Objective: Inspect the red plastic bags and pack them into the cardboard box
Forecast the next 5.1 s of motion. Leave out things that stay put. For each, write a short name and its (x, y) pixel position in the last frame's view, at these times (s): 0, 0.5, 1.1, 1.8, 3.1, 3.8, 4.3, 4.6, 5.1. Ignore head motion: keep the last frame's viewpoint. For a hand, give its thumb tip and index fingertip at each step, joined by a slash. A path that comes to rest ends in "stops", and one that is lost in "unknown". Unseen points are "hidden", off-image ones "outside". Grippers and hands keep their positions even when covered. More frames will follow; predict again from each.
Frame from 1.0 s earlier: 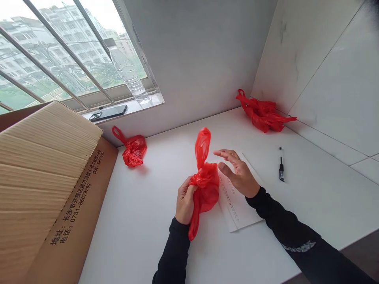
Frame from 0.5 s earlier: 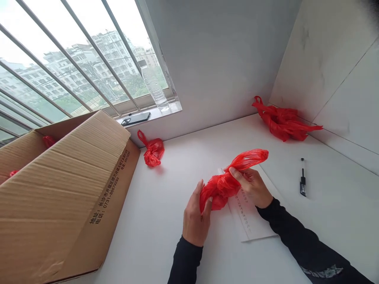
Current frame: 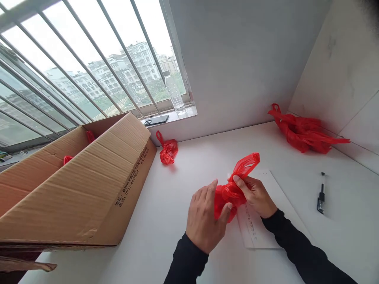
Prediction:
small knotted red plastic bag: (229, 196) (186, 154) (178, 142) stops
larger red plastic bag with loop handle: (299, 130) (299, 130) (299, 130) (299, 130) (227, 175) (222, 177) (234, 189) stops
left hand: (220, 206)/(214, 186) (183, 151)/(185, 150) (187, 148)/(184, 143) (195, 145)/(199, 145) (207, 178)/(210, 172) (208, 178)/(209, 175) (216, 183)/(216, 172) (218, 185)/(219, 177) (208, 178)/(215, 177)
right hand: (233, 177)/(227, 180) (235, 174)/(233, 172) (232, 178)/(230, 176) (264, 150)/(260, 144) (239, 170)/(238, 163) (231, 176)/(229, 174) (235, 173)/(233, 173) (235, 173)/(232, 174) (233, 174)/(232, 176)

